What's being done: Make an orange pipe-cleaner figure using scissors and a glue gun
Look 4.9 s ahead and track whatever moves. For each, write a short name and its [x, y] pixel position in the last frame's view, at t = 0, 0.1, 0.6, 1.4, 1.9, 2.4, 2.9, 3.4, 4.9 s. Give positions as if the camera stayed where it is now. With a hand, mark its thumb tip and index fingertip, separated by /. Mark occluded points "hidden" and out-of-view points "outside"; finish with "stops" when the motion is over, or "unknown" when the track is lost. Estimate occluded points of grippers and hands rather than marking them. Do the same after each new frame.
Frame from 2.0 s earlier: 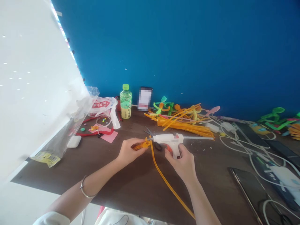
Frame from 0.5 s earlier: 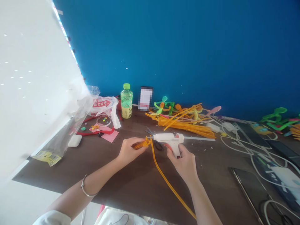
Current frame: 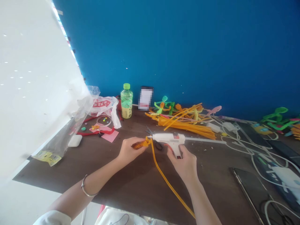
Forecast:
white hot glue gun: [173, 139] [176, 139] [194, 142] stops
orange pipe-cleaner figure bundle: [142, 144] [142, 144] [138, 140] [138, 140] [138, 142] [135, 143] [134, 144] [134, 144] [131, 143]
long orange pipe cleaner: [168, 184] [168, 184] [168, 184] [174, 175] [167, 173] [172, 174] [173, 172] [172, 168] [165, 163]
left hand: [145, 146]/[146, 141] [146, 146]/[146, 141] [142, 142]/[142, 138] [139, 139]/[142, 135] [140, 141]/[145, 137] [139, 145]/[146, 142] [140, 146]/[147, 142] [140, 146]/[147, 142] [137, 141]/[142, 135]
right hand: [169, 148]/[176, 156] [171, 148]/[178, 154] [192, 149]/[197, 146] [154, 140]/[150, 144] [150, 145]/[146, 146] [152, 146]/[147, 149] [151, 147]/[148, 152] [148, 145]/[148, 152] [161, 137]/[163, 147]

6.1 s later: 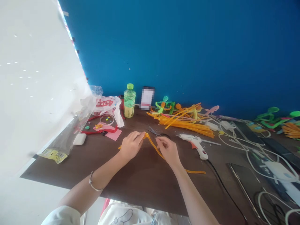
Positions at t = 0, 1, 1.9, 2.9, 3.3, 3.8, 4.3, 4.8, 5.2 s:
orange pipe-cleaner figure bundle: [135, 141] [136, 141] [135, 141] [135, 141] [138, 141] [141, 144] [141, 146] stops
long orange pipe cleaner: [169, 161] [173, 168] [172, 168] [171, 169] [170, 171] [174, 172] [180, 174] [182, 174] [184, 173]
left hand: [141, 138]/[145, 133] [141, 139]/[147, 134] [141, 139]/[146, 134] [141, 140]/[148, 133] [142, 139]/[145, 132] [148, 141]/[149, 131] [149, 138]/[148, 135] [147, 135]/[148, 136] [147, 135]/[148, 137]
right hand: [157, 139]/[157, 141] [150, 139]/[149, 142] [149, 139]/[148, 140] [149, 137]/[148, 139] [148, 138]/[146, 140] [151, 138]/[149, 140] stops

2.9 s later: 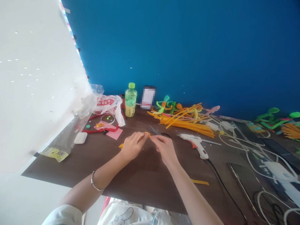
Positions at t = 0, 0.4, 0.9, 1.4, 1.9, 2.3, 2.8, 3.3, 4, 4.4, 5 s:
orange pipe-cleaner figure bundle: [136, 140] [139, 140] [142, 143] [142, 146] [143, 147] [143, 147] [143, 146] [143, 148] stops
long orange pipe cleaner: [172, 168] [172, 170] [175, 172] [181, 173] [183, 173] [185, 173] [182, 169] [184, 171] [182, 170] [184, 171] [181, 165]
left hand: [142, 139]/[149, 133] [143, 138]/[146, 132] [149, 140]/[150, 130] [150, 138]/[149, 135] [149, 135]/[150, 135] [148, 135]/[149, 137] stops

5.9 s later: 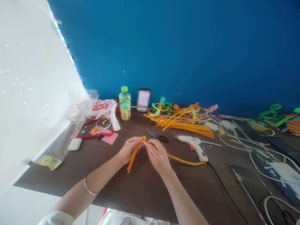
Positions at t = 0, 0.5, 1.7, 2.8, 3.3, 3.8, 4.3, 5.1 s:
long orange pipe cleaner: [174, 158] [174, 161] [177, 166] [177, 169] [176, 169] [175, 169] [174, 167] [169, 168]
left hand: [141, 138]/[142, 139] [143, 139]/[142, 138] [145, 143]/[146, 137] [145, 140]/[148, 145] [145, 140]/[147, 141] [144, 139]/[147, 145] [143, 138]/[145, 143] [141, 137]/[142, 144]
right hand: [149, 145]/[142, 143] [146, 142]/[146, 144] [148, 141]/[147, 142] [147, 142]/[146, 144] [147, 142]/[146, 144] [147, 142]/[146, 145] [148, 141]/[146, 142] [158, 140]/[157, 145]

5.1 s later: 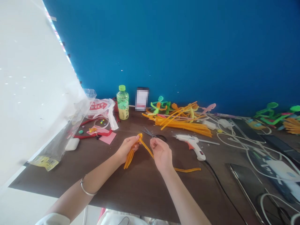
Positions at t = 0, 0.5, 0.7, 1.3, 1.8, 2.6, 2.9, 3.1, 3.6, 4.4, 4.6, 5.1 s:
long orange pipe cleaner: [167, 167] [167, 166] [167, 166] [168, 166] [168, 166] [173, 169] [174, 165] [174, 164] [174, 160] [177, 160] [177, 160] [174, 159]
left hand: [139, 136]/[140, 144] [139, 136]/[140, 143] [139, 136]/[140, 143] [139, 136]/[140, 143] [139, 136]/[140, 143] [139, 136]/[141, 143] [139, 136]/[142, 145] [139, 135]/[142, 144] [141, 139]/[140, 144] [141, 141]/[142, 149] [140, 142]/[142, 149] [140, 138]/[145, 151]
right hand: [155, 139]/[155, 144] [156, 142]/[153, 146] [156, 141]/[154, 146] [158, 140]/[155, 146] [155, 141]/[152, 144] [144, 142]/[142, 143] [146, 141]/[146, 143] [147, 141]/[146, 144] [146, 142]/[145, 146] [145, 146]/[144, 142] [145, 148]/[142, 143] [145, 145]/[144, 143]

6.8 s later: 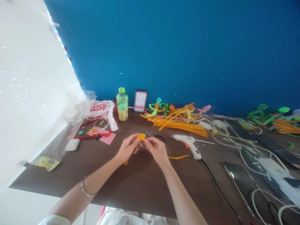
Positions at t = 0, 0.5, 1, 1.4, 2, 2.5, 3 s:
left hand: [139, 139]/[142, 135] [140, 140]/[144, 142] [142, 144]/[141, 135] [141, 142]/[142, 138] [141, 141]/[144, 140] [142, 142]/[143, 143] [141, 142]/[142, 146]
right hand: [145, 140]/[145, 143] [146, 140]/[145, 136] [146, 140]/[146, 139] [145, 141]/[145, 138] [145, 141]/[146, 142] [144, 143]/[144, 144] [144, 145]/[144, 144]

